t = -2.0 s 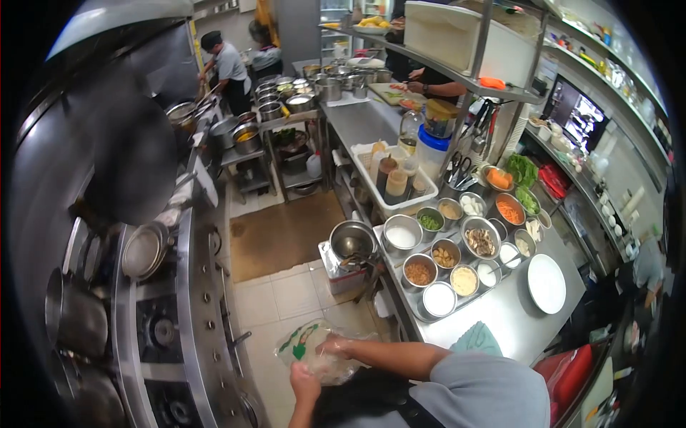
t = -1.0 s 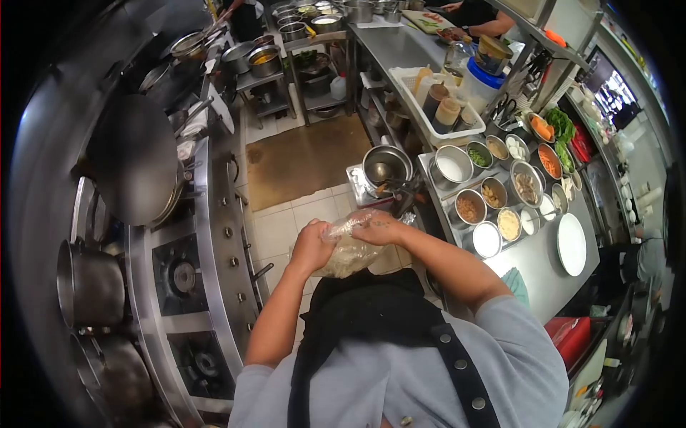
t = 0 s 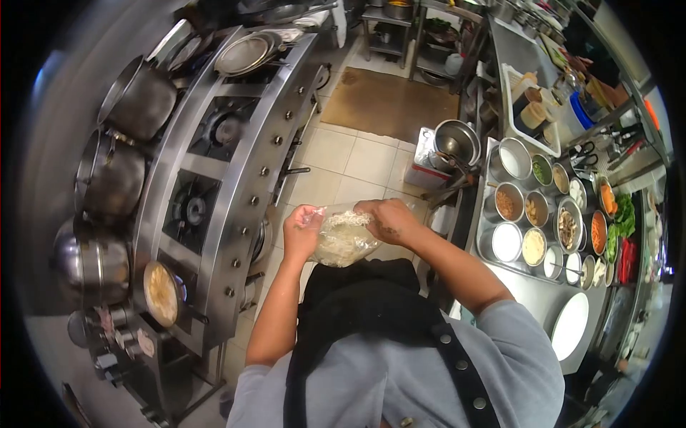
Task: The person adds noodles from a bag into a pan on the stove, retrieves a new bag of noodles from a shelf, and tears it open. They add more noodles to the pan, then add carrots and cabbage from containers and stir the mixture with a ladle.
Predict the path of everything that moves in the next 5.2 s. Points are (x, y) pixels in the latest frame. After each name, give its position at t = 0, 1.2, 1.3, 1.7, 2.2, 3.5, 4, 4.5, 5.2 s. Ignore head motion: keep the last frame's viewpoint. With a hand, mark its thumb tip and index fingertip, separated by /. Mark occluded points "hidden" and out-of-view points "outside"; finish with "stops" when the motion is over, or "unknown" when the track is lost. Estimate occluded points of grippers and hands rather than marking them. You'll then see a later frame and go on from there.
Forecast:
clear plastic noodle bag with green print: (343, 238) (251, 372) (252, 371) (270, 375) (266, 379) (244, 390) (246, 400) (229, 408) (199, 398)
bunch of dry white noodles: (349, 220) (249, 341) (251, 344) (274, 343) (264, 351) (186, 372) (155, 417) (97, 338) (157, 294)
left hand: (321, 208)/(321, 212) (234, 362)/(232, 355) (235, 367)/(231, 360) (249, 381)/(244, 373) (253, 378)/(250, 374) (236, 397)/(229, 387) (229, 396)/(224, 392) (221, 410)/(216, 407) (205, 411)/(202, 412)
right hand: (370, 221)/(360, 212) (261, 357)/(257, 346) (264, 352)/(260, 346) (288, 346)/(289, 341) (284, 372)/(277, 364) (176, 375)/(182, 369) (138, 413)/(143, 404) (102, 344)/(104, 333) (147, 293)/(149, 283)

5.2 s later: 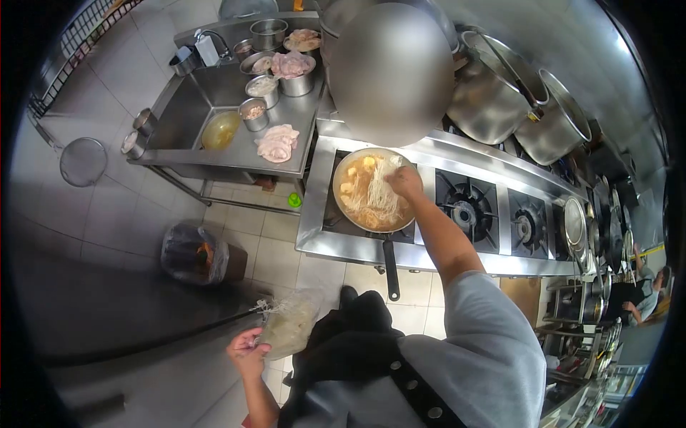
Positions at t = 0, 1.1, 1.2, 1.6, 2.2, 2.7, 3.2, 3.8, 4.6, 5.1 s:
clear plastic noodle bag with green print: (287, 325) (312, 405) (332, 418) (442, 420) (527, 416) (537, 392) (578, 363) (601, 355) (607, 387) hidden
left hand: (272, 342)/(259, 329) (285, 401)/(283, 375) (300, 414)/(301, 386) (424, 398)/(430, 385) (544, 384)/(534, 388) (562, 395)/(557, 395) (593, 354)/(583, 358) (608, 356)/(603, 357) (602, 367)/(592, 375) (612, 382)/(601, 394)
right hand: (386, 175)/(395, 174) (371, 377)/(367, 376) (391, 392)/(386, 389) (464, 418)/(459, 415) (522, 416)/(530, 409) (524, 376)/(523, 374) (575, 362)/(571, 361) (589, 352)/(592, 352) unknown

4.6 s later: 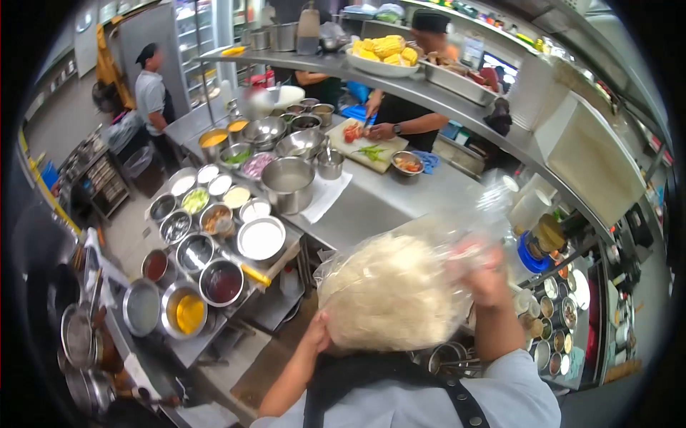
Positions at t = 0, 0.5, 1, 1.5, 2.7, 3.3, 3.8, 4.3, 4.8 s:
clear plastic noodle bag with green print: (399, 287) (466, 238) (528, 231) (496, 200) (434, 209) (422, 227) stops
large translucent white plastic bin: (592, 155) (592, 155) (592, 155) (592, 155) (592, 155) (592, 155) (592, 155) (592, 155) (596, 170)
left hand: (324, 312)/(336, 299) (365, 270)/(390, 257) (440, 252)/(458, 245) (436, 235)/(454, 233) (398, 245)/(397, 245) (389, 241)/(393, 243) (373, 242)/(368, 240) (587, 112)/(587, 101) (606, 90)/(595, 102)
right hand: (447, 266)/(443, 256) (560, 251)/(580, 198) (611, 233)/(608, 205) (574, 202)/(577, 181) (473, 204)/(474, 191) (431, 255)/(428, 239) (453, 267)/(458, 247) (618, 173)/(612, 166) (623, 177)/(620, 173)

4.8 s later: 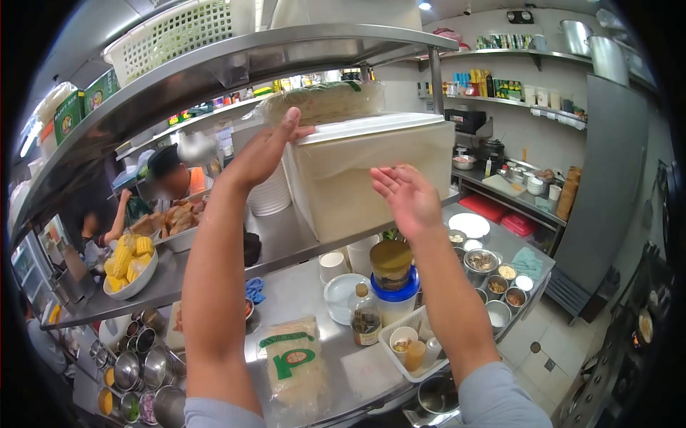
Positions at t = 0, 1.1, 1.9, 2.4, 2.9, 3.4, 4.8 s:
clear plastic noodle bag with green print: (295, 366) (295, 366) (281, 373) (271, 375) (303, 397) (487, 393) (507, 55)
large translucent white plastic bin: (373, 179) (411, 218) stops
left hand: (295, 105)/(306, 126) (261, 388)/(253, 391) (247, 367)/(258, 367) (265, 396)/(242, 369) (255, 382)/(252, 377) outside/(337, 416) (340, 125)/(349, 111)
right hand: (405, 164)/(398, 163) (342, 388)/(346, 385) (316, 368)/(316, 360) (319, 376)/(314, 364) (355, 392)/(352, 367) outside unknown

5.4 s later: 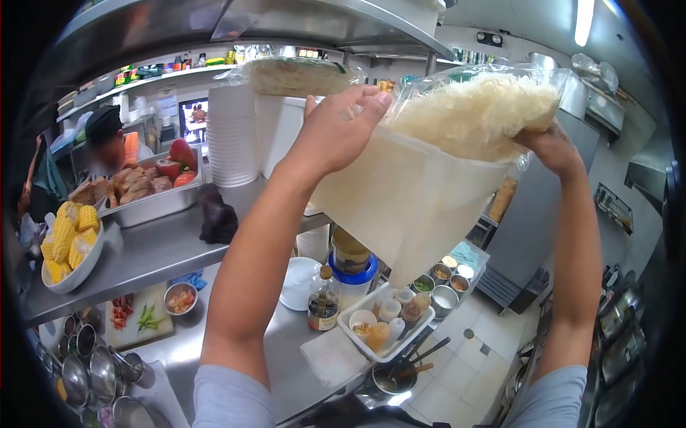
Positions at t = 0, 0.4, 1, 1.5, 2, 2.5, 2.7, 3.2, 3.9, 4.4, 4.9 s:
clear plastic noodle bag with green print: (472, 116) (469, 129) (452, 142) (471, 111) (470, 106) (471, 101) (473, 88) (465, 99) (479, 88) (496, 84) (485, 89)
left hand: (385, 95)/(376, 92) (403, 101)/(382, 108) (440, 119)/(415, 124) (417, 111)/(393, 114) (390, 122)/(377, 118) (444, 105)/(416, 74) (467, 109)/(437, 102) (458, 96)/(458, 101) (454, 98)/(437, 90) (505, 92)/(483, 87) (487, 111)/(476, 108)
right hand: (511, 130)/(509, 110) (509, 154)/(495, 126) (477, 156)/(463, 135) (518, 78)/(511, 69) (528, 58)/(527, 54) (499, 47)/(493, 40) (496, 49)/(504, 34) (473, 140)/(475, 133) (510, 109)/(522, 95) (492, 122)/(502, 122) (468, 141)/(465, 126)

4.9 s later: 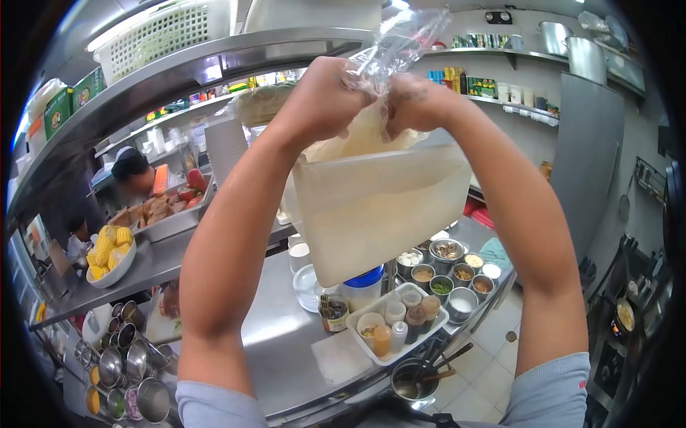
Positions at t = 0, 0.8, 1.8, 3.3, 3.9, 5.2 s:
clear plastic noodle bag with green print: (386, 70) (380, 73) (350, 38) (371, 70) (404, 25) (536, 47)
left hand: (377, 95)/(370, 96) (360, 83)/(358, 83) (348, 46)/(344, 51) (348, 95)/(333, 102) (354, 70)/(343, 67) (308, 78)/(303, 98)
right hand: (390, 132)/(391, 116) (371, 137)/(380, 130) (394, 86)/(411, 84) (389, 15)/(406, 22) outside (575, 63)/(569, 61)

